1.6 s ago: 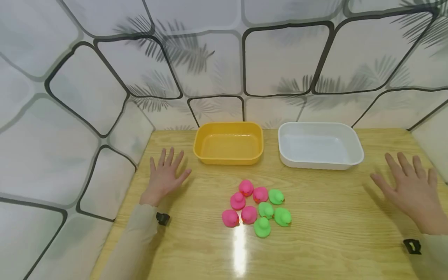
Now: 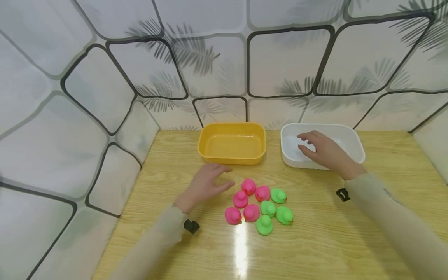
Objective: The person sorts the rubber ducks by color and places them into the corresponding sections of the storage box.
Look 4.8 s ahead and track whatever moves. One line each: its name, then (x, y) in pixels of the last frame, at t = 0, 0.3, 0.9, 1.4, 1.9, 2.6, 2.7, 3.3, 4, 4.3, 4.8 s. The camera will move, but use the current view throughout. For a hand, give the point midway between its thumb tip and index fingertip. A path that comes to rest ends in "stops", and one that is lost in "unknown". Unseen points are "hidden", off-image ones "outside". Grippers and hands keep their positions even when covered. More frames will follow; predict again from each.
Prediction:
pink rubber duck: (262, 194) (262, 194) (262, 194) (264, 192) (264, 193) (261, 179) (258, 176) (228, 151) (218, 141) (218, 143) (218, 145)
left hand: (233, 177) (248, 183) (263, 191) (262, 195) (265, 195) (260, 179) (256, 176) (228, 151) (217, 141) stops
right hand: (298, 143) (287, 142) (273, 140) (265, 142) stops

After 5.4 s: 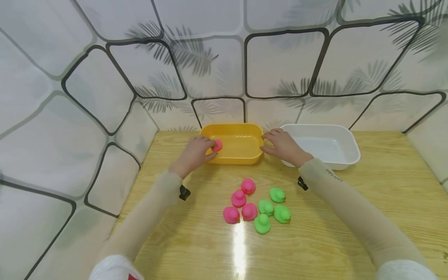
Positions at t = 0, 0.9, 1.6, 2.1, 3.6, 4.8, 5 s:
pink rubber duck: (248, 186) (248, 186) (248, 186) (249, 186) (238, 172) (221, 147) (221, 144)
left hand: (217, 152) (243, 178) (252, 185) (252, 187) (239, 172) (222, 147) (222, 144)

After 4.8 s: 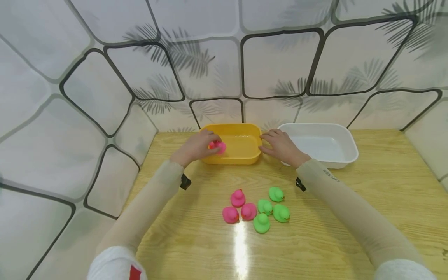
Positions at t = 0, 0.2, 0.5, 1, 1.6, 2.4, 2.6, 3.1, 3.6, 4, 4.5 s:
left hand: (221, 147) (220, 145) (220, 143) (228, 142) (229, 144) (225, 149) (226, 154) (231, 171) (233, 191) (235, 206) (237, 214)

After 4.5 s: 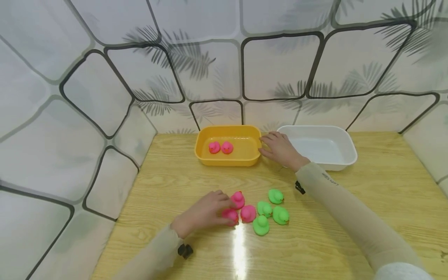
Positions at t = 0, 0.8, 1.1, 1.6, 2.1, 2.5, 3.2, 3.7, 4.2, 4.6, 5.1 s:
pink rubber duck: (231, 217) (228, 215) (225, 209) (222, 195) (225, 182) (230, 171) (229, 150) (232, 147) (238, 152) stops
left hand: (236, 216) (231, 216) (228, 209) (223, 195) (228, 181) (232, 170) (232, 149) (235, 145) (241, 150) stops

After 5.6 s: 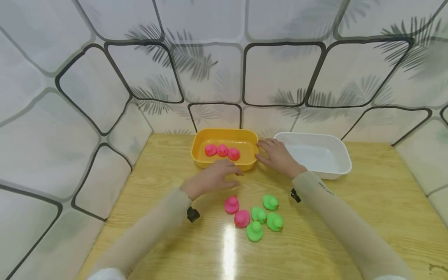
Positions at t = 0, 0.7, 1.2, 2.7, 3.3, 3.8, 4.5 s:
pink rubber duck: (232, 205) (232, 205) (231, 205) (221, 156) (215, 154) stops
left hand: (240, 179) (236, 198) (236, 201) (222, 153) (216, 151) (216, 153) (227, 179)

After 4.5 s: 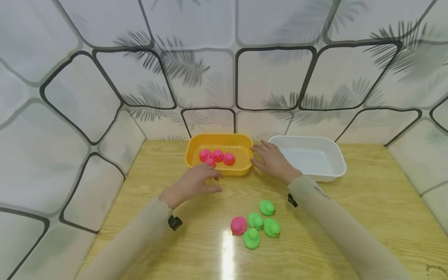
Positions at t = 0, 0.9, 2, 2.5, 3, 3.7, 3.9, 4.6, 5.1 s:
pink rubber duck: (239, 226) (239, 226) (235, 221) (225, 204) (218, 181) (217, 153) (219, 150) (225, 145) (224, 146)
left hand: (222, 185) (238, 218) (235, 222) (223, 203) (216, 180) (216, 153) (218, 150) (224, 143) (224, 141)

